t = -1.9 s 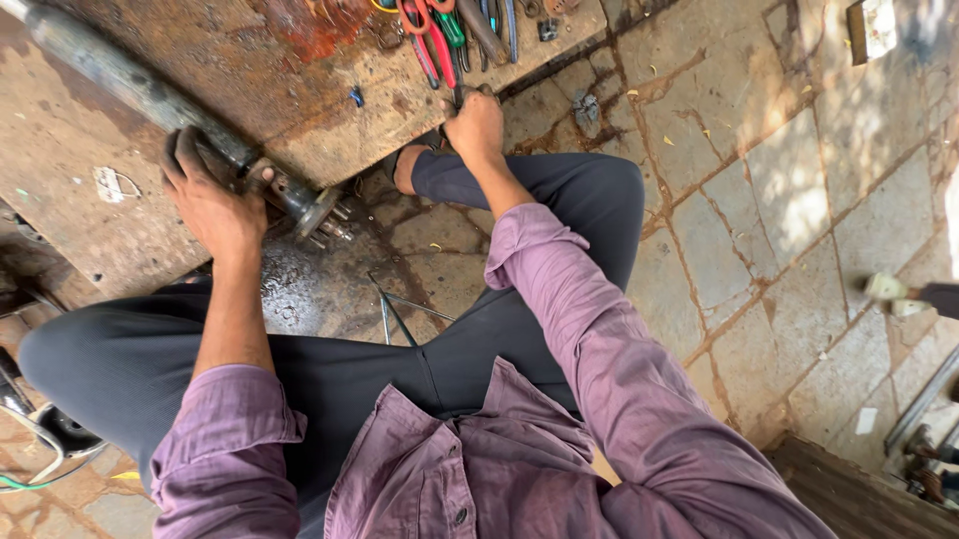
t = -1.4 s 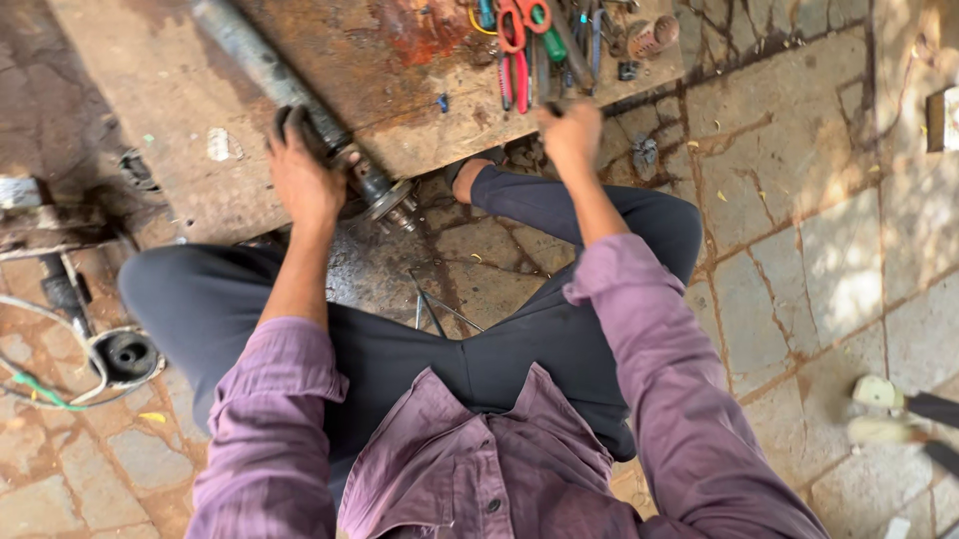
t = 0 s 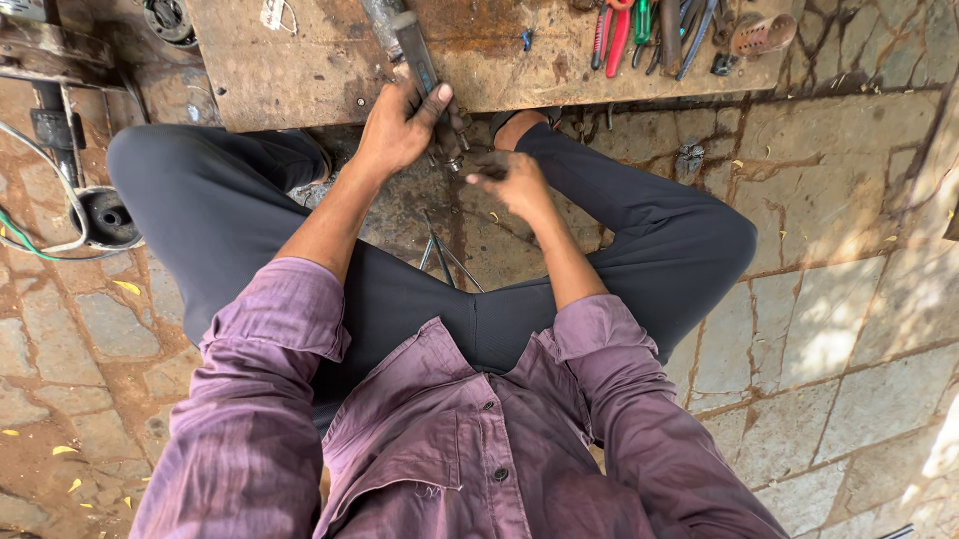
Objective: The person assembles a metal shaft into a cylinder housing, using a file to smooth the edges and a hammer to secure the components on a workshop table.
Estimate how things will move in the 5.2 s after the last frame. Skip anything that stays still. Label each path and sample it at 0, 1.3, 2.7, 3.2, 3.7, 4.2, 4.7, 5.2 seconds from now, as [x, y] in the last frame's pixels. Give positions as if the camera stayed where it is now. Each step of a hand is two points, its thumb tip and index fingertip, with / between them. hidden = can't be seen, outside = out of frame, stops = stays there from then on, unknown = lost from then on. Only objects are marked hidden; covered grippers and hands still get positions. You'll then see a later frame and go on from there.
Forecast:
long metal shaft with round flange: [393, 37] [398, 27] [388, 57] [392, 64] [385, 50] [396, 51] [394, 50] [406, 55]
flat metal file: [424, 75] [328, 52] [361, 46] [359, 39] [410, 61] [424, 64] [410, 55] [326, 44]
left hand: [450, 88]/[447, 111] [334, 32]/[365, 73] [413, 75]/[374, 100] [398, 53]/[377, 72] [443, 92]/[407, 111] [437, 111]/[412, 112] [430, 67]/[408, 100] [324, 19]/[341, 45]
right hand: [467, 182]/[489, 163] [437, 154]/[456, 150] [432, 164]/[448, 165] [437, 173]/[463, 165] [443, 164]/[447, 168] [451, 153]/[425, 168] [452, 152]/[437, 174] [461, 143]/[474, 148]

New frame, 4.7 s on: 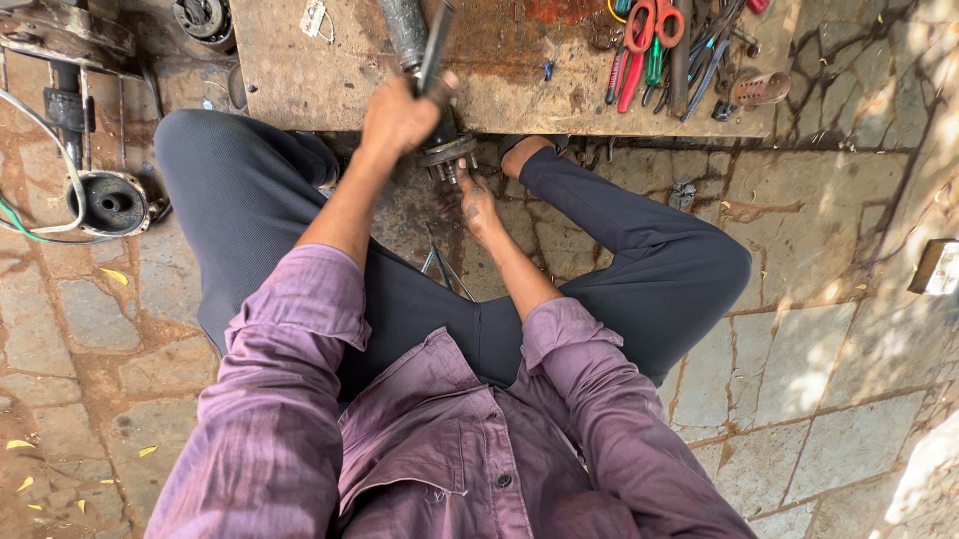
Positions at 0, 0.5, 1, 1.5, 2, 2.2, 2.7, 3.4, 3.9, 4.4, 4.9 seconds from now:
long metal shaft with round flange: [412, 57] [424, 63] [415, 64] [413, 60] [422, 64] [423, 56] [412, 47] [436, 71] [432, 69] [426, 71] [434, 80]
flat metal file: [432, 63] [354, 46] [451, 70] [447, 82] [377, 156] [409, 161] [461, 222] [551, 156] [507, 209] [496, 209] [504, 207]
left hand: [451, 76]/[425, 106] [355, 22]/[368, 48] [478, 77]/[463, 111] [453, 64]/[450, 104] [378, 132]/[407, 151] [408, 143]/[428, 154] [445, 289]/[449, 227] [408, 134]/[410, 136] [415, 133]/[467, 152] [423, 135]/[465, 148] [421, 143]/[468, 154]
right hand: [463, 159]/[445, 180] [473, 151]/[482, 157] [477, 148]/[472, 156] [477, 160]/[474, 167] [463, 157]/[450, 171] [462, 158]/[456, 161] [467, 155]/[453, 162] [534, 189]/[531, 187] [521, 241]/[526, 221] [516, 247]/[520, 220] [518, 245]/[519, 228]

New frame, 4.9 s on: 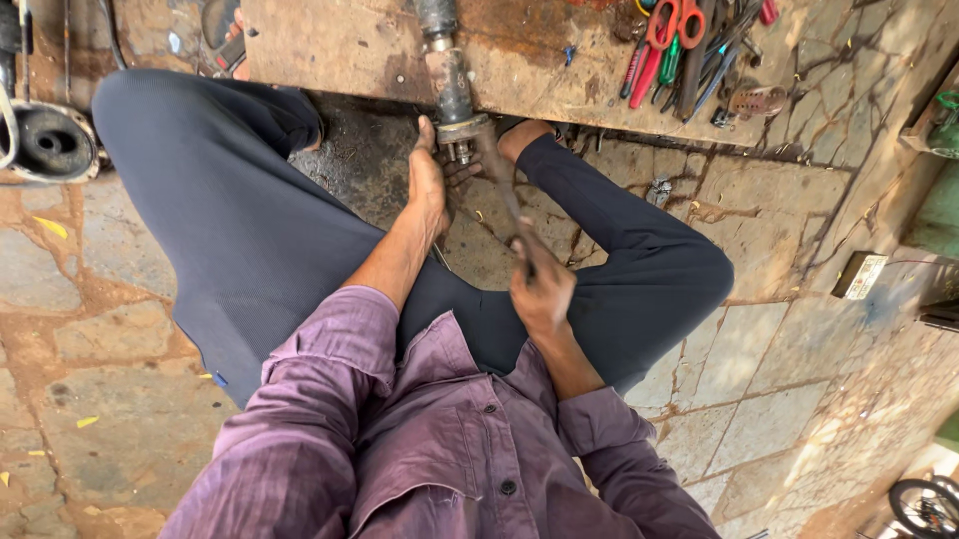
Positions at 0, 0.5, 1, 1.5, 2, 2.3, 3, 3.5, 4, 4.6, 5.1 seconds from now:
long metal shaft with round flange: [441, 48] [441, 39] [436, 43] [438, 43] [438, 33] [439, 36] [436, 41] [442, 33] [436, 26] [428, 17] outside
flat metal file: [508, 202] [526, 204] [504, 203] [509, 203] [544, 203] [544, 206] [499, 205] [539, 183] [546, 168] [546, 170] [554, 179]
left hand: [419, 119]/[468, 136] [416, 117]/[466, 133] [409, 123]/[465, 141] [405, 130]/[462, 145] [404, 126]/[459, 143] [401, 125]/[457, 142] [396, 130]/[454, 147] [454, 128]/[444, 142] [446, 144]/[453, 142] [441, 134]/[448, 139] [431, 133]/[451, 130]
right hand: [519, 245]/[522, 226] [530, 245]/[540, 231] [522, 250]/[527, 232] [524, 246]/[531, 235] [537, 244]/[541, 241] [533, 249]/[538, 250] [518, 246]/[528, 246] [545, 220]/[560, 213] [548, 212]/[561, 203] [548, 214]/[563, 215] [556, 225]/[563, 215]

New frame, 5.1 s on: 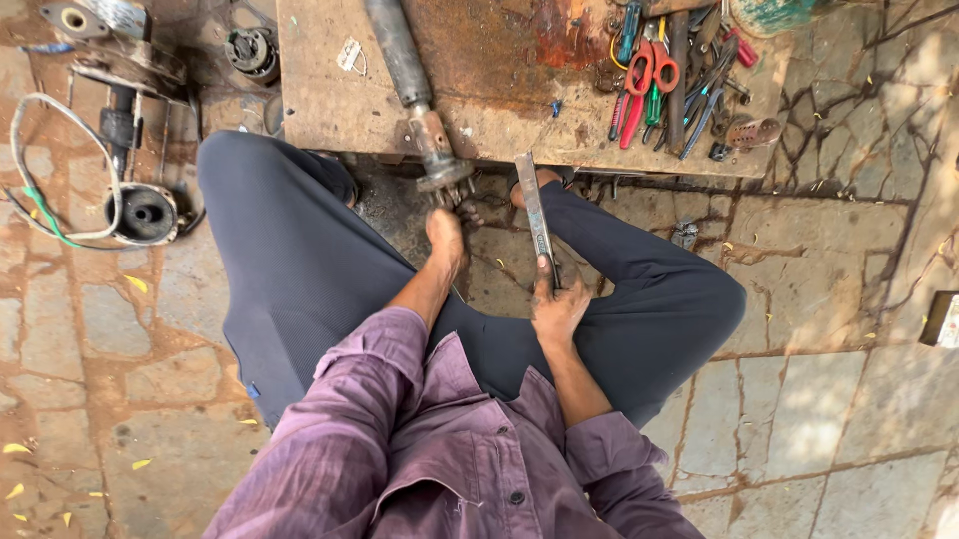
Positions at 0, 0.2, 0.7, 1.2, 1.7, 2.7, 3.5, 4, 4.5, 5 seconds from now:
long metal shaft with round flange: [414, 93] [410, 96] [416, 85] [416, 85] [408, 86] [398, 95] stops
flat metal file: [536, 220] [536, 223] [523, 226] [534, 210] [513, 210] [511, 207] [493, 211] [480, 232] [491, 224] [504, 214]
left hand: [446, 202]/[463, 198] [447, 197]/[465, 190] [412, 194]/[439, 203] [399, 174]/[385, 168] [437, 163]/[427, 193] [413, 164]/[432, 177] [395, 174]/[432, 172] stops
right hand: [542, 258]/[549, 251] [542, 258]/[548, 250] [534, 253]/[539, 245] [547, 231]/[548, 225] [528, 234]/[525, 223] [525, 235]/[529, 227] [512, 257]/[514, 237] [505, 265]/[502, 248] [503, 265]/[505, 249] [512, 256]/[519, 244]

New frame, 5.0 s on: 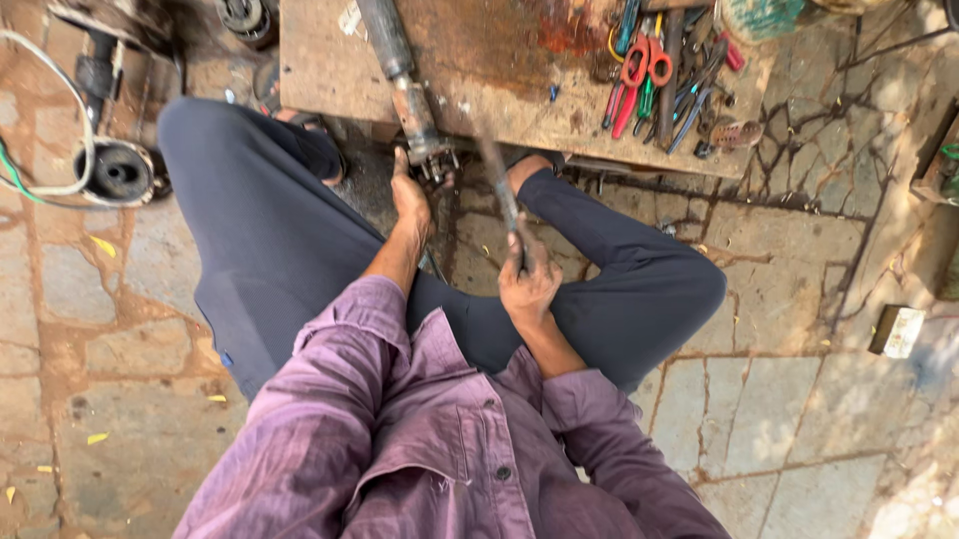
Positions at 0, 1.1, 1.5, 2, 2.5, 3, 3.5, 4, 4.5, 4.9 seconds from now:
long metal shaft with round flange: [400, 72] [399, 75] [402, 76] [416, 69] [421, 71] [427, 69] [427, 63] [415, 63] [417, 64] [422, 64]
flat metal file: [503, 195] [495, 200] [488, 198] [525, 203] [483, 210] [503, 199] [500, 196] [521, 197] [514, 196] [482, 207]
left hand: [395, 150]/[430, 152] [394, 153]/[431, 155] [394, 151]/[428, 153] [425, 138]/[434, 159] [430, 135]/[445, 152] [437, 136]/[450, 154] [436, 135]/[448, 155] [429, 134]/[448, 154] [407, 152]/[426, 166] [395, 137]/[437, 153]
right hand: [508, 238]/[516, 225] [511, 243]/[515, 232] [501, 243]/[504, 234] [525, 239]/[529, 245] [503, 245]/[507, 235] [510, 250]/[514, 239] [508, 246]/[517, 237] [527, 239]/[532, 239] [525, 235]/[528, 233] [504, 243]/[508, 233]

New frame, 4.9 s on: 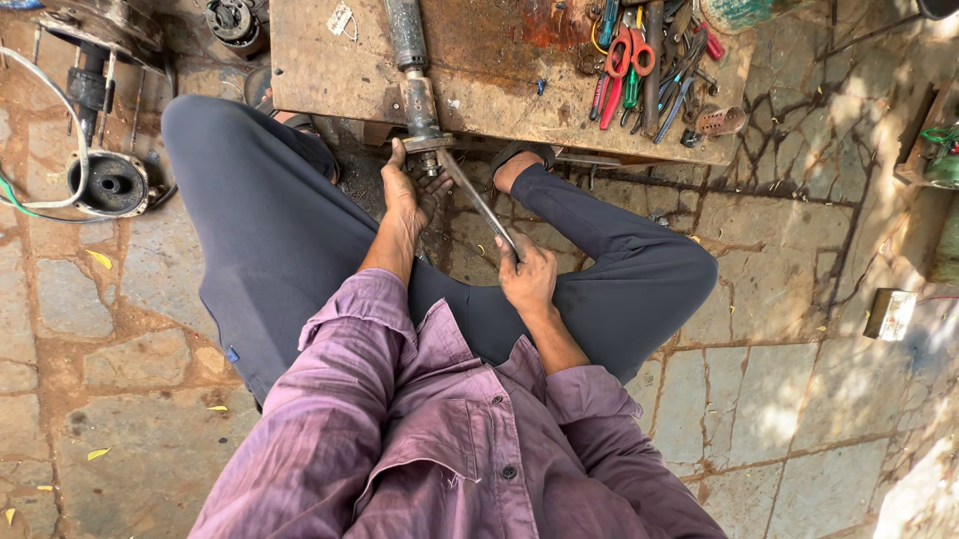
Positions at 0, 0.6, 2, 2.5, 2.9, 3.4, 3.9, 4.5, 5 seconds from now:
flat metal file: [478, 204] [488, 201] [492, 203] [525, 192] [486, 211] [528, 202] [519, 207] [518, 206] [505, 178]
left hand: [390, 139]/[432, 155] [410, 144]/[435, 159] [415, 140]/[444, 157] [416, 140]/[444, 155] [418, 143]/[446, 159] [416, 143]/[443, 159] [419, 142]/[445, 159] [414, 145]/[441, 163] [415, 168]/[456, 193]
right hand: [501, 238]/[505, 228] [503, 233]/[507, 229] [501, 236]/[507, 241] [517, 238]/[516, 235] [506, 237]/[511, 243] [515, 242]/[521, 245] [521, 237]/[525, 240] [519, 243]/[517, 245] [523, 230]/[501, 244]

